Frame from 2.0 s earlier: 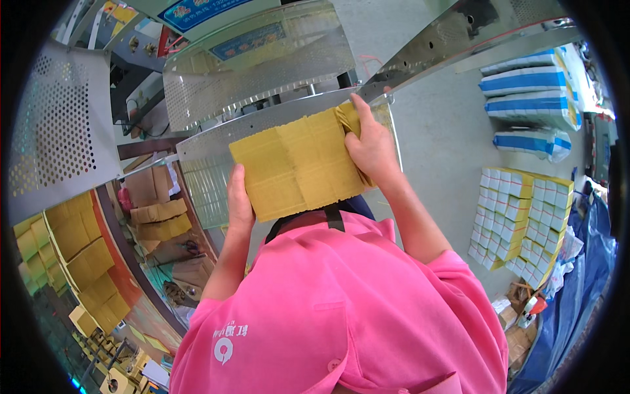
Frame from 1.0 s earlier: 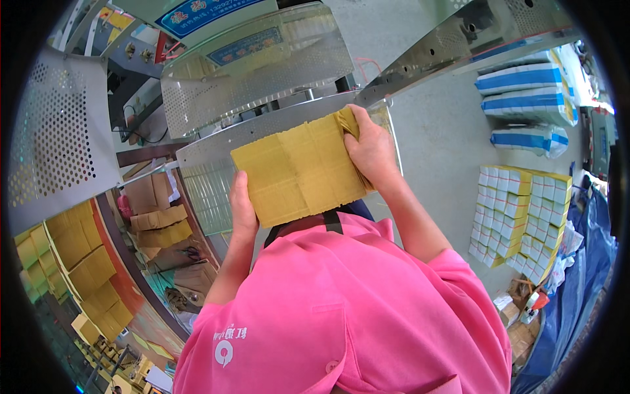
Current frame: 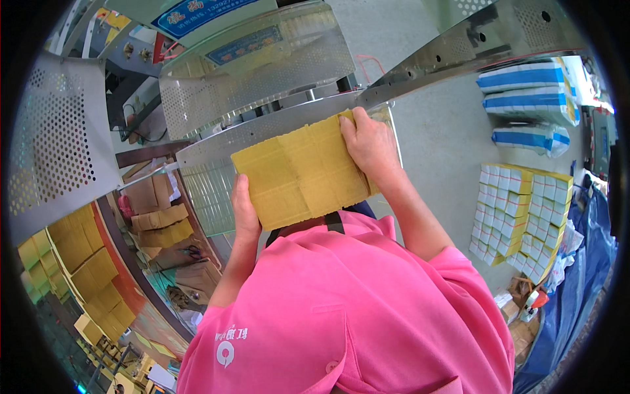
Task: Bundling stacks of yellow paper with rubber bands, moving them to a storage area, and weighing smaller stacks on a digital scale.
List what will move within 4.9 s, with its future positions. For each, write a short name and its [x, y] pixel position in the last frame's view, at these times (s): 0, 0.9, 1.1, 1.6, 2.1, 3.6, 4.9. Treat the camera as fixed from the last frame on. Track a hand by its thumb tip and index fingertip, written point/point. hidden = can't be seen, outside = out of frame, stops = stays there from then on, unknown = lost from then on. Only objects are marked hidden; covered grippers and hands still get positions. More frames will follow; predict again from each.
yellow paper stack: [302, 170] [307, 171] [306, 170] [303, 171] [304, 171] [306, 172] [285, 101]
left hand: [241, 177]/[256, 168] [238, 178]/[256, 167] [233, 175]/[255, 165] [233, 176]/[255, 163] [224, 174]/[246, 164] [243, 173]/[262, 160] [235, 117]/[241, 101]
right hand: [345, 121]/[357, 123] [367, 136]/[357, 132] [367, 140]/[355, 134] [359, 147]/[351, 132] [359, 133]/[351, 123] [365, 141]/[350, 129] [342, 85]/[330, 70]

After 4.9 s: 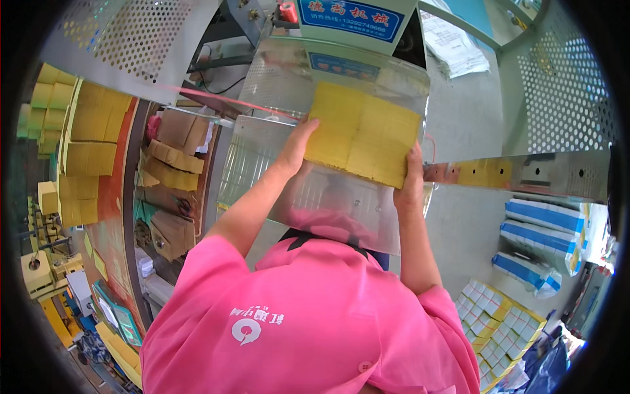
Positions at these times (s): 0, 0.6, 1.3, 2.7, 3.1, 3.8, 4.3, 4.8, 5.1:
yellow paper stack: [362, 134] [369, 136] [369, 141] [337, 198] [381, 272] [428, 374] [432, 389] [437, 379] [446, 370]
left hand: [316, 120]/[325, 111] [328, 125]/[332, 116] [319, 128]/[327, 122] [272, 150]/[286, 146] [363, 202]/[371, 203] [450, 353]/[445, 352] [447, 374]/[441, 375] [438, 368]/[434, 368] [443, 361]/[440, 362]
right hand: [413, 149]/[409, 132] [415, 148]/[402, 140] [409, 152]/[401, 140] [388, 214]/[390, 198] [414, 289]/[415, 275] [415, 381]/[418, 376] outside/[424, 390] [441, 376]/[437, 373] [454, 367]/[452, 363]

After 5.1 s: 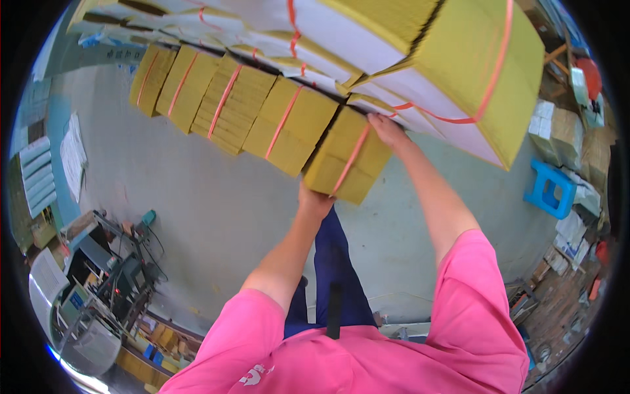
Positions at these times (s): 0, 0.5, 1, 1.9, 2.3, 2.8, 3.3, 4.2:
left hand: [312, 170]/[325, 165] [277, 223]/[282, 216] [247, 320]/[249, 312] [266, 351]/[270, 345] [227, 386]/[227, 383] outside outside outside
right hand: [369, 114]/[362, 115] [353, 175]/[350, 153] [347, 261]/[351, 258] [164, 287]/[164, 285] [178, 325]/[180, 323] [182, 368]/[184, 367] [191, 392]/[195, 392] outside

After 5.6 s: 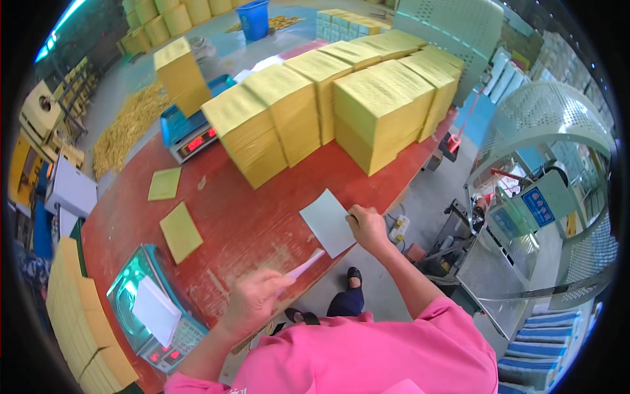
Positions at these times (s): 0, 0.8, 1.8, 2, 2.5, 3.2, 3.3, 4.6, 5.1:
yellow paper stack: [369, 123] [369, 123] [369, 123] [369, 123] [362, 134] [382, 205] [363, 192] [500, 302] [495, 304]
white paper sheet: [305, 264] [369, 97] [372, 99] [370, 94] [368, 109] [408, 176] [374, 167] hidden hidden
white paper sheet: [330, 223] [337, 217] [344, 223] [387, 203] [377, 175] [408, 212] [377, 221] [519, 326] [506, 319]
left hand: [271, 280]/[281, 272] [349, 101]/[348, 99] [347, 99]/[340, 98] [356, 61]/[350, 57] [361, 90]/[358, 89] [404, 158]/[413, 125] [367, 159]/[369, 136] [485, 280]/[483, 272] [499, 278]/[493, 278]
right hand: [348, 219]/[352, 217] [354, 212]/[355, 209] [360, 217]/[359, 212] [398, 192]/[395, 186] [395, 170]/[395, 164] [399, 227]/[394, 221] [386, 227]/[382, 222] [520, 323]/[519, 319] [504, 320]/[507, 312]

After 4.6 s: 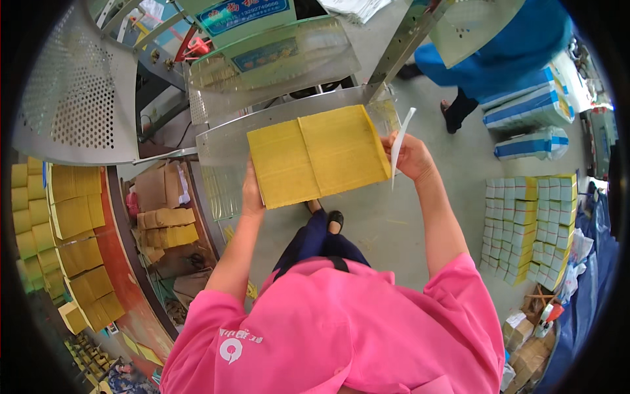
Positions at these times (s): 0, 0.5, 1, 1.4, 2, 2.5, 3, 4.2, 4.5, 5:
yellow paper stack: [318, 157] [316, 161] [315, 159] [312, 161] [316, 160] [315, 158] [312, 161] [327, 97] stops
white paper sheet: [399, 146] [375, 146] [370, 142] [366, 146] [380, 146] [365, 131] [375, 161] hidden hidden hidden
left hand: [260, 168]/[260, 152] [254, 161]/[267, 153] [248, 168]/[263, 162] [252, 168]/[265, 163] [257, 166]/[266, 161] [255, 164]/[266, 162] [241, 164]/[257, 167] [268, 126]/[275, 117] [273, 129]/[283, 122] [272, 127]/[281, 119]
right hand: [395, 142]/[386, 137] [371, 151]/[367, 136] [375, 140]/[363, 137] [367, 149]/[360, 139] [383, 143]/[377, 143] [375, 147]/[368, 144] [374, 145]/[364, 142] [322, 122]/[322, 77] [318, 128]/[314, 85] [319, 77]/[318, 65]

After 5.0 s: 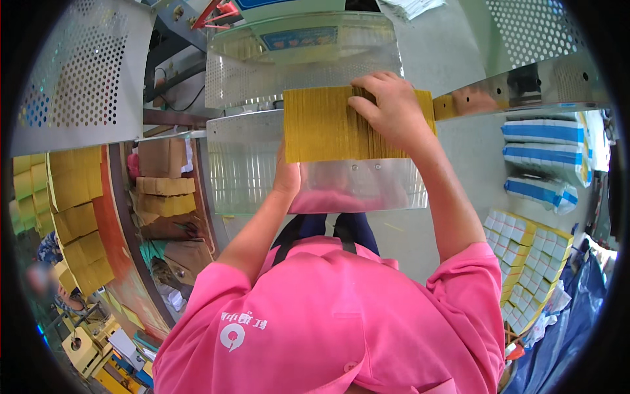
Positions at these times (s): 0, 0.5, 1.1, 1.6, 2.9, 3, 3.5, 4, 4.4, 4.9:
right hand: [358, 98]/[359, 80] [365, 95]/[359, 83] [365, 91]/[361, 88] [368, 91]/[359, 87] [372, 93]/[363, 84] [369, 93]/[362, 84] [363, 94]/[365, 90] [369, 86]/[366, 80] [377, 123]/[374, 116] [393, 196]/[388, 190]

